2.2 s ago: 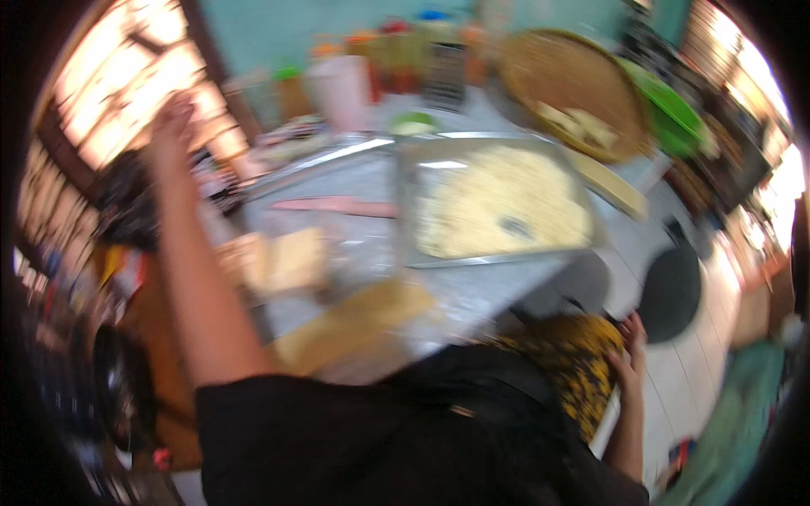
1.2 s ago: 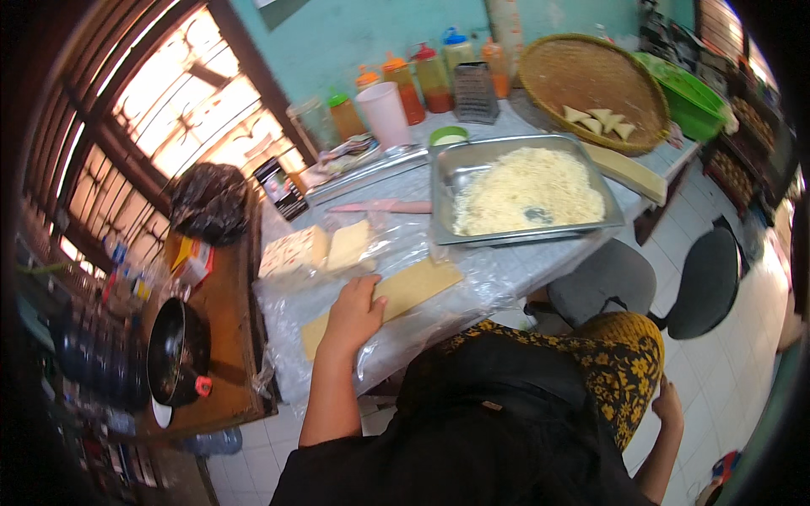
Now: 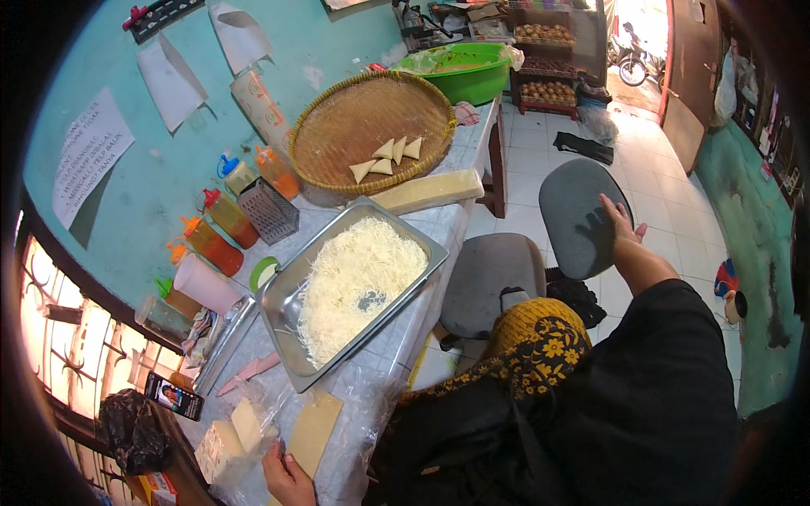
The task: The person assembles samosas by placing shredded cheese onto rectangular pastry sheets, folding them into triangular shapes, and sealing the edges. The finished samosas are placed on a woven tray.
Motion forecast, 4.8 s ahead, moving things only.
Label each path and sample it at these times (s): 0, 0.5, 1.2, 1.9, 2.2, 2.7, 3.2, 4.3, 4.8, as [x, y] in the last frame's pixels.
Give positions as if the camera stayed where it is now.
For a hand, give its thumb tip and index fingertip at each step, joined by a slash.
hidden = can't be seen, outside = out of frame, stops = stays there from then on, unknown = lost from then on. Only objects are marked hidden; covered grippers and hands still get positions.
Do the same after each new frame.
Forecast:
thin pale pastry strip: [308, 443] [308, 443] [308, 443] [308, 443] [308, 443] [308, 443] [315, 452] [285, 457] [177, 377]
yellow pastry strip: [308, 445] [308, 445] [308, 445] [308, 445] [308, 445] [308, 445] [315, 453] [285, 458] [177, 382]
left hand: [287, 460]/[276, 448] [300, 459]/[289, 444] outside/[267, 493] outside/[264, 484] outside/[263, 484] outside/[261, 483] outside/[261, 484] [247, 496]/[230, 477] [152, 443]/[146, 407]
right hand: [639, 219]/[613, 206] [573, 345]/[572, 319] [450, 353]/[433, 351] [467, 348]/[457, 342] [467, 350]/[456, 343] [470, 349]/[458, 342] [473, 348]/[461, 340] [469, 351]/[465, 344] [448, 354]/[437, 350]

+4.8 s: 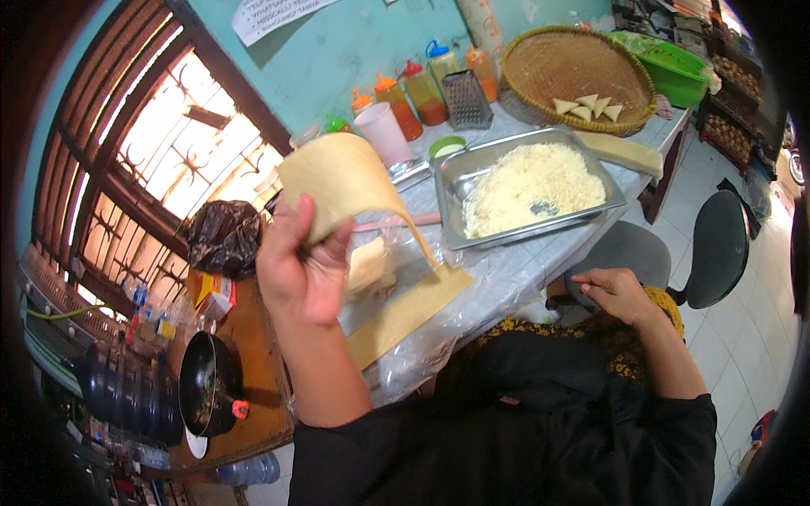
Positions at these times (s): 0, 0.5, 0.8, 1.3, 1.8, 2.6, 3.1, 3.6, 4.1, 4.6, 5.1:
thin pale pastry strip: [348, 177] [553, 293] [549, 305] [551, 310] [556, 301] [563, 298] [561, 302] [553, 307] [554, 307] [554, 308] [556, 315]
yellow pastry strip: [348, 180] [553, 294] [549, 300] [551, 304] [557, 292] [566, 290] [565, 292] [559, 299] stops
left hand: [298, 209]/[312, 177] [550, 294]/[560, 287] [555, 304]/[564, 296] [559, 306]/[561, 297] [574, 321]/[573, 297] [585, 325]/[590, 301] [585, 325]/[581, 316] [574, 325]/[568, 326] [570, 320]/[568, 321] stops
right hand: [586, 287]/[578, 279] [581, 318]/[581, 300] [579, 313]/[578, 298] [578, 322]/[575, 305] [587, 316]/[582, 310] [590, 316]/[594, 311] [587, 323]/[587, 315] [576, 332]/[582, 324] [579, 328]/[584, 323] [583, 328]/[584, 321] [585, 321]/[584, 318]

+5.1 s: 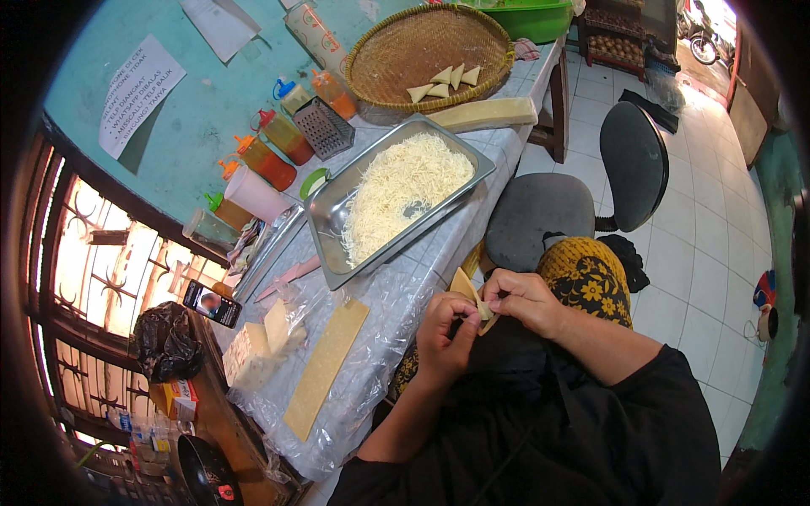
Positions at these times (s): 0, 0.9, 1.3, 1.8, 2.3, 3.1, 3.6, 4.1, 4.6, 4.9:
thin pale pastry strip: [476, 301] [477, 298] [483, 270] [481, 272] [495, 253] [523, 179] [418, 332] [470, 282] [502, 277] [501, 278]
yellow pastry strip: [463, 288] [464, 287] [454, 285] [457, 287] [414, 279] [302, 359] stops
left hand: [477, 316]/[472, 312] [472, 317]/[468, 310] [440, 307]/[443, 299] [441, 313]/[446, 300] [348, 318]/[353, 294] [313, 369]/[280, 347] [369, 289]/[405, 263] [454, 295]/[433, 238] [472, 317]/[487, 265] [454, 306]/[485, 263]
right hand: [490, 306]/[489, 304] [486, 300]/[488, 295] [506, 268]/[500, 268] [480, 289]/[456, 293] [535, 218]/[494, 229] [559, 148]/[520, 153] [505, 376]/[471, 355] [527, 259]/[467, 267] [519, 274]/[498, 252] [518, 276]/[499, 249]

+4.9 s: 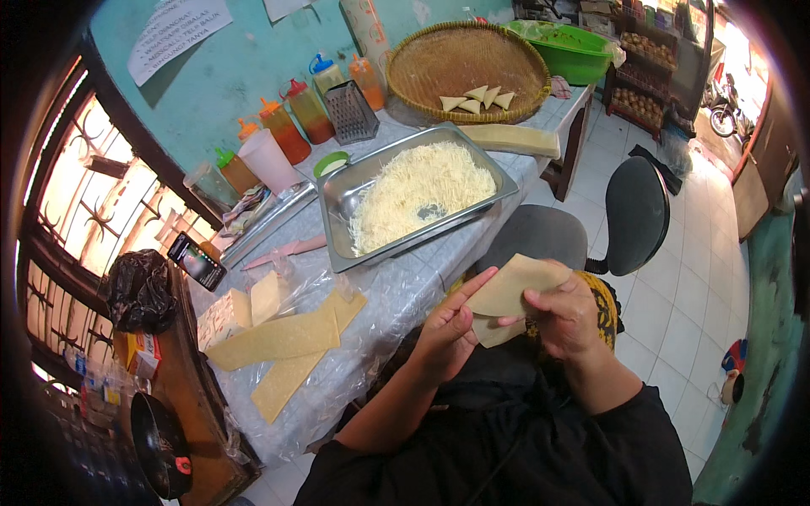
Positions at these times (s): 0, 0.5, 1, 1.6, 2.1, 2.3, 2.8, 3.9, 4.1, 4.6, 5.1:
thin pale pastry strip: [513, 291] [487, 315] [470, 313] [473, 335] [428, 251] [360, 163] [346, 183] [394, 187] [388, 190] [381, 192] [366, 195]
left hand: [468, 309]/[495, 276] [443, 281]/[488, 275] [430, 284]/[454, 264] [456, 339]/[470, 307] [424, 251]/[434, 228] [352, 182]/[354, 159] [360, 197]/[350, 181] [403, 216]/[391, 179] [403, 215]/[391, 176] [399, 215]/[393, 182] [370, 190]/[372, 182]
right hand: [531, 292]/[516, 265] [509, 335]/[506, 319] [505, 342]/[501, 310] [475, 303]/[455, 280] [438, 216]/[419, 189] [456, 122]/[449, 112] [443, 195]/[437, 187] [413, 170]/[381, 153] [400, 172]/[379, 160] [396, 176]/[386, 170] [432, 187]/[430, 186]

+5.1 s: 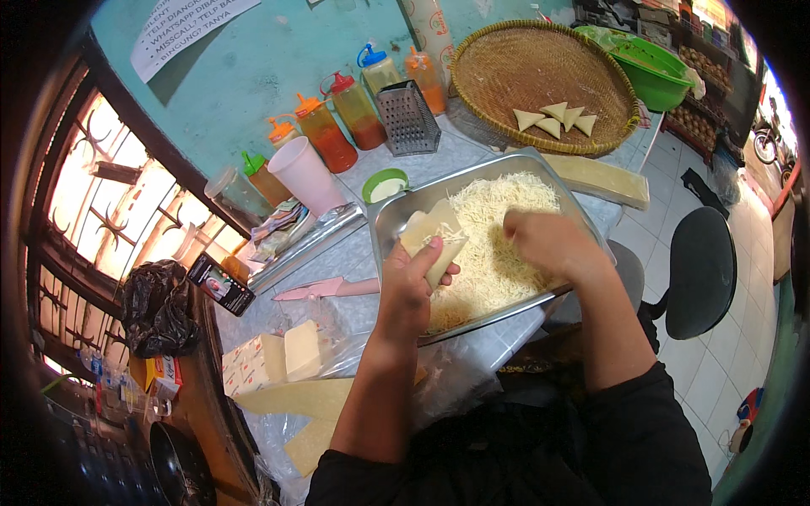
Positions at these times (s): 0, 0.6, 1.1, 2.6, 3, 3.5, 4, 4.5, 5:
thin pale pastry strip: [433, 244] [447, 236] [462, 251] [463, 242] [460, 247] [461, 240] [453, 235] [470, 246] [457, 256]
left hand: [440, 242]/[440, 225] [463, 267]/[450, 220] [478, 278]/[468, 223] [469, 267]/[469, 235] [479, 274]/[481, 249] [467, 258]/[468, 243] [458, 251]/[458, 229] [476, 276]/[478, 238] [478, 273]/[479, 246]
right hand: [515, 240]/[510, 236] [525, 232]/[520, 226] [494, 229]/[484, 216] [496, 248]/[491, 246] [491, 244]/[475, 235] [500, 235]/[484, 218] [516, 249]/[511, 249] [513, 218]/[502, 205] [476, 243]/[464, 233]

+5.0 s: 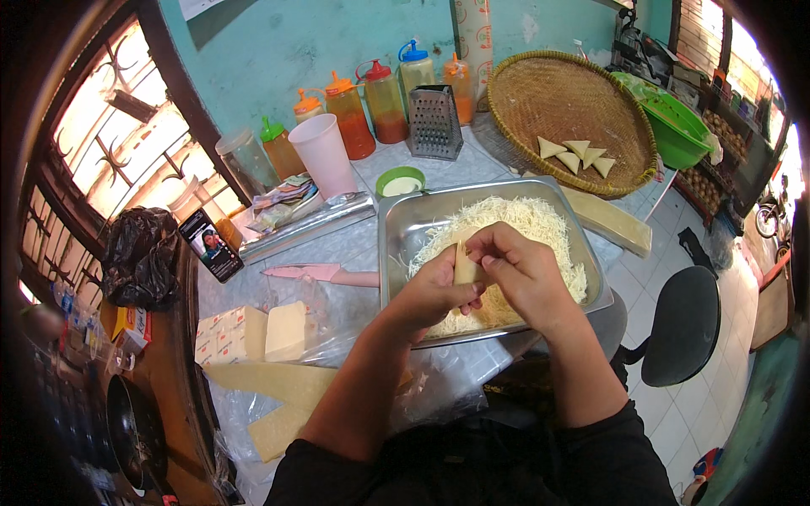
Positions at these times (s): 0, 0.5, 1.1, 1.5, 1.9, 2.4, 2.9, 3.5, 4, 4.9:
thin pale pastry strip: [467, 266] [468, 262] [467, 255] [450, 243] [493, 260] [503, 260] [508, 272] [508, 266] [507, 269] [462, 265]
left hand: [485, 286]/[487, 260] [485, 282]/[487, 268] [469, 260]/[475, 245] [436, 249]/[454, 229] [488, 274]/[489, 237] [482, 252]/[499, 237] [460, 243]/[496, 243] [466, 252]/[490, 239] [443, 239]/[487, 232] [447, 234]/[467, 238]
right hand: [490, 257]/[479, 244] [491, 257]/[477, 238] [511, 243]/[496, 233] [469, 299]/[433, 275] [493, 289]/[473, 226] [494, 273]/[484, 223] [500, 287]/[477, 248] [494, 293]/[477, 244] [487, 288]/[475, 242] [485, 272]/[484, 275]

